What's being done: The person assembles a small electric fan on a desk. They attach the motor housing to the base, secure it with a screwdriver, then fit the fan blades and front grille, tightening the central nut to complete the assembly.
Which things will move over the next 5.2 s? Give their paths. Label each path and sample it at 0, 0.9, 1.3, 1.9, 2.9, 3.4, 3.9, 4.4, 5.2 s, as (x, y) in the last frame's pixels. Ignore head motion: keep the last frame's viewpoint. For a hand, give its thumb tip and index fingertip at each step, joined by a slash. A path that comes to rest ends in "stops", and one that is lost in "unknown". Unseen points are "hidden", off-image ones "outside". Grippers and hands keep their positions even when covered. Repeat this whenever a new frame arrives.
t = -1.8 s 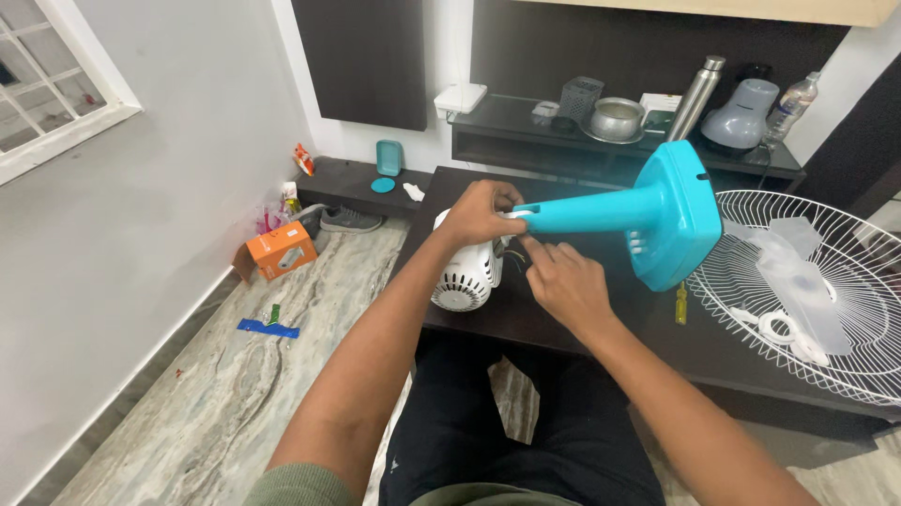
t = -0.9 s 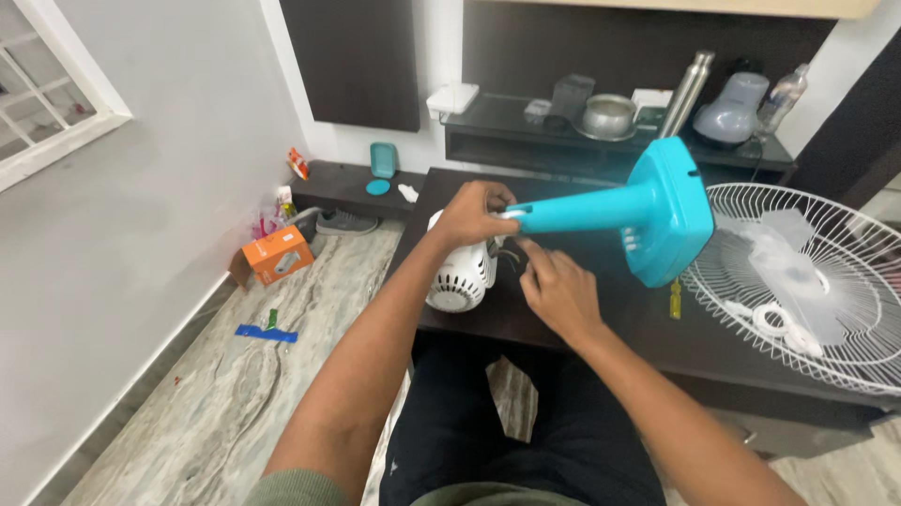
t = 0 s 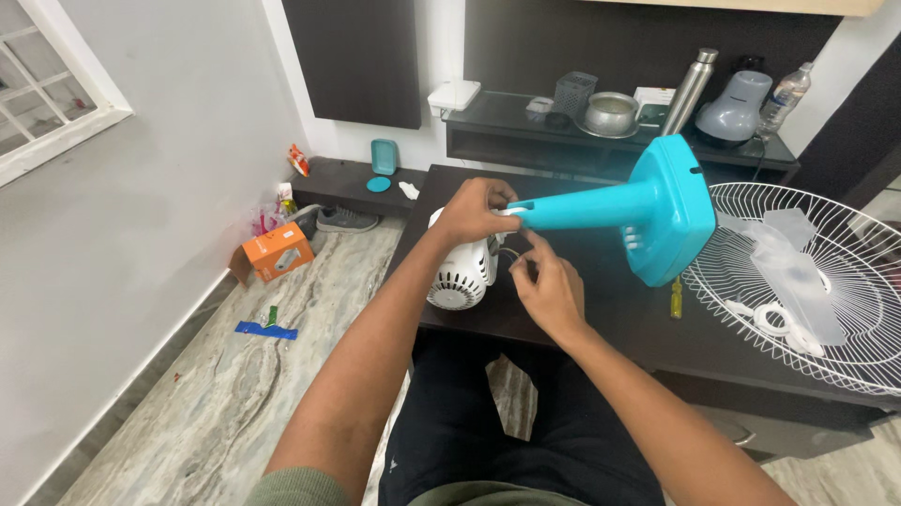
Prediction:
teal fan stand with white motor: (591, 208) (592, 232) (581, 231) (579, 237) (558, 250) stops
yellow screwdriver: (676, 297) hidden hidden (663, 315) (554, 217) (530, 209) (522, 210) (529, 208) (530, 208)
left hand: (513, 225)/(513, 206) (516, 254)/(516, 226) (513, 259)/(510, 229) (513, 260)/(516, 218) (534, 246)/(533, 223) (526, 237)/(522, 225) (530, 234)/(520, 220) (540, 225)/(537, 201) (532, 222)/(538, 198)
right hand: (518, 260)/(524, 230) (626, 309)/(625, 299) (650, 308)/(660, 300) (657, 316)/(663, 302) (553, 230)/(549, 206) (534, 202)/(534, 182) (525, 204)/(525, 186) (528, 202)/(548, 180) (529, 209)/(534, 186)

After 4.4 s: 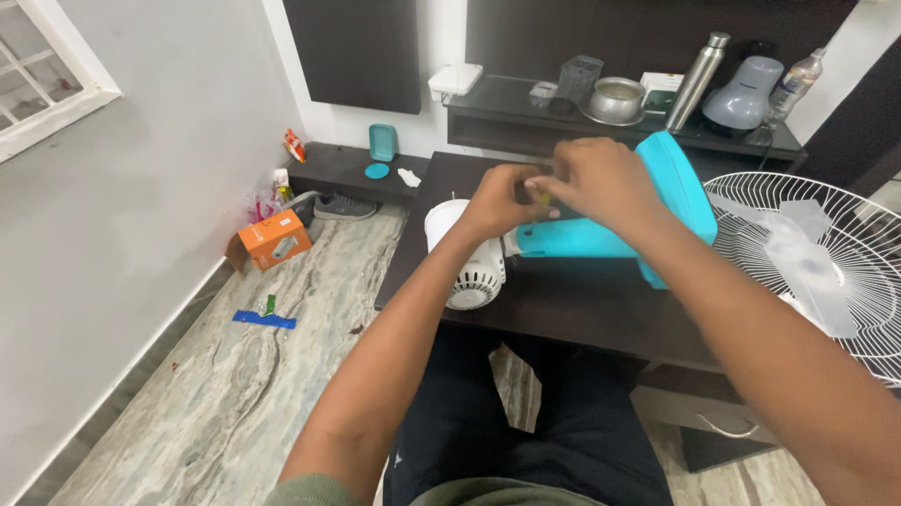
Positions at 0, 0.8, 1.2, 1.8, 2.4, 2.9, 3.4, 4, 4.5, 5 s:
yellow screwdriver: (543, 200) (545, 199) (543, 202) (540, 206) (542, 205) (540, 208) (543, 204) (655, 267) (561, 302) (554, 283)
left hand: (552, 217)/(548, 191) (543, 214)/(550, 189) (551, 223)/(552, 192) (550, 225)/(551, 190) (549, 223)/(554, 181) (538, 224)/(554, 184) (537, 226)/(552, 190) (534, 252)/(539, 211) (529, 268)/(537, 221) (532, 259)/(532, 222)
right hand: (540, 193)/(560, 170) (542, 200)/(546, 176) (535, 200)/(553, 189) (536, 196)/(556, 186) (538, 200)/(550, 183) (545, 199)/(558, 186) (545, 205)/(550, 181) (663, 233)/(653, 225) (554, 285)/(539, 273) (553, 257)/(549, 264)

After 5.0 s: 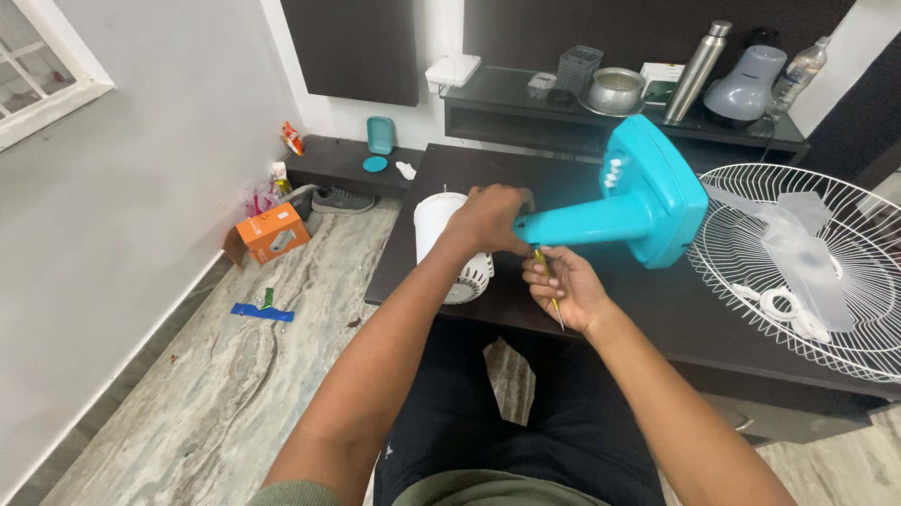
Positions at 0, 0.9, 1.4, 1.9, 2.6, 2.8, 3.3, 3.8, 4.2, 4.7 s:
yellow screwdriver: (546, 277) (547, 281) (624, 252) (715, 218) hidden hidden hidden (696, 266) (776, 252) (814, 275)
left hand: (524, 253)/(525, 215) (527, 255)/(517, 227) (509, 196)/(489, 178) (447, 219)/(408, 205) (464, 228)/(426, 199) (471, 228)/(428, 184) (477, 238)/(436, 185) (485, 235)/(439, 178) (499, 218)/(460, 167) (564, 255)/(588, 228)
right hand: (546, 250)/(542, 257) (544, 257)/(539, 262) (654, 248)/(649, 247) (679, 208)/(700, 187) (667, 222)/(691, 215) (676, 221)/(694, 209) (649, 262)/(696, 229) (656, 274)/(693, 253) (745, 259)/(756, 236) (771, 281)/(819, 248)

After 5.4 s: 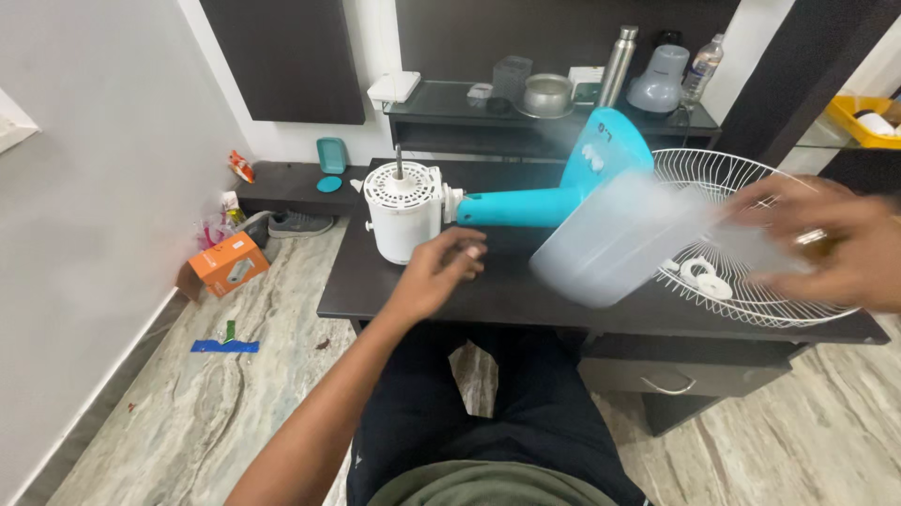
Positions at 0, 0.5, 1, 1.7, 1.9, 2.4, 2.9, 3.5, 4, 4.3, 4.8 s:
yellow screwdriver: (812, 242) (575, 286) (681, 262) (728, 272) (721, 265) (732, 232) (604, 261) (605, 284) (636, 280) (683, 246) (687, 236)
translucent fan blades: (683, 225) (495, 281) (500, 266) (507, 240) (504, 240) (501, 241) (490, 244) stops
white plastic ring nut: (697, 271) (697, 271) (697, 271) (697, 271) (691, 259) (693, 217) (571, 241) (577, 281) (603, 287) stops
white round blade cap: (714, 287) (714, 287) (714, 287) (714, 287) (705, 274) (689, 242) (558, 266) (549, 244) (550, 230) stops
small white plastic clip: (670, 266) (670, 266) (670, 266) (670, 266) (670, 266) (670, 266) (670, 266) (670, 266) (670, 266) (659, 249) (658, 228)
left hand: (474, 253)/(483, 238) (476, 332)/(477, 284) (481, 307)/(486, 273) (528, 276)/(549, 265) (527, 276)/(549, 266) (533, 279)/(551, 265) (564, 289)/(554, 246) (546, 258)/(543, 242) (547, 260)/(547, 244) (547, 266)/(546, 252) (545, 272)/(544, 259)
right hand: (739, 282)/(718, 232) (569, 316)/(555, 284) (645, 247)/(659, 254) (696, 282)/(710, 248) (692, 276)/(705, 250) (696, 232)/(709, 222) (565, 252)/(580, 247) (581, 275)/(591, 282) (614, 273)/(626, 264) (668, 246)/(670, 237) (658, 241)/(666, 230)

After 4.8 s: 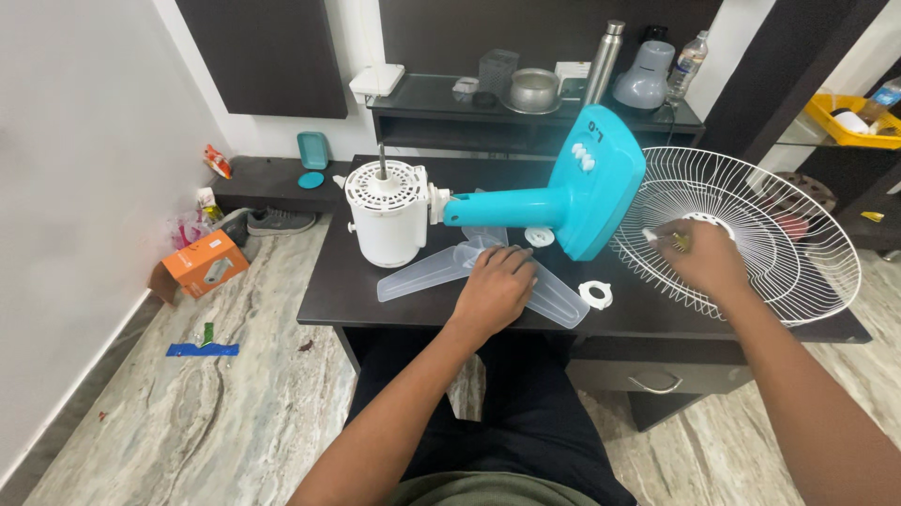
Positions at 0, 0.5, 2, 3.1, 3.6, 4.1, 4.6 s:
white wire fan grille: (711, 229) (711, 229) (590, 6) (374, 180) (378, 187) (381, 188) (387, 185)
small white plastic clip: (650, 235) (622, 291) (621, 300) stops
left hand: (533, 282)/(532, 268) (529, 283)/(531, 268) (305, 171)/(326, 144) (237, 241)/(233, 198) (260, 259)/(243, 213) (312, 291)/(249, 218) (419, 237)/(360, 173)
right hand: (650, 247)/(657, 235) (622, 301)/(622, 283) (631, 207)/(635, 196) (489, 271)/(488, 256) (501, 264)/(496, 252) (508, 259)/(502, 244) (510, 259)/(503, 243)

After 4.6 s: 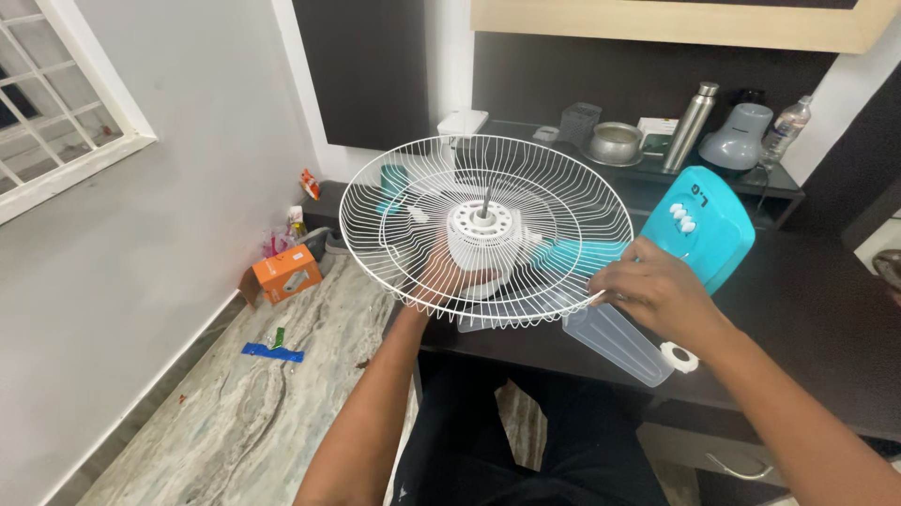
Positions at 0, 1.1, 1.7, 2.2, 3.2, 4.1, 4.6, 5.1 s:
yellow screwdriver: hidden hidden hidden (730, 309) (730, 332) (518, 182) (512, 206) (517, 203)
white plastic ring nut: (679, 357) (679, 357) (679, 357) (679, 357) (696, 325) (489, 195) (483, 215) (484, 214)
left hand: (503, 272)/(458, 208) (502, 280)/(464, 215) (501, 282)/(466, 216) (491, 288)/(459, 224) (343, 263)/(320, 226) (462, 246)/(470, 204) (470, 226)/(471, 208) (463, 214)/(466, 202)
right hand: (598, 305)/(593, 289) (593, 309)/(583, 287) (609, 304)/(597, 277) (684, 308)/(675, 274) (687, 342)/(685, 306) (493, 207)/(488, 184) (488, 227)/(482, 199) (496, 237)/(493, 202)

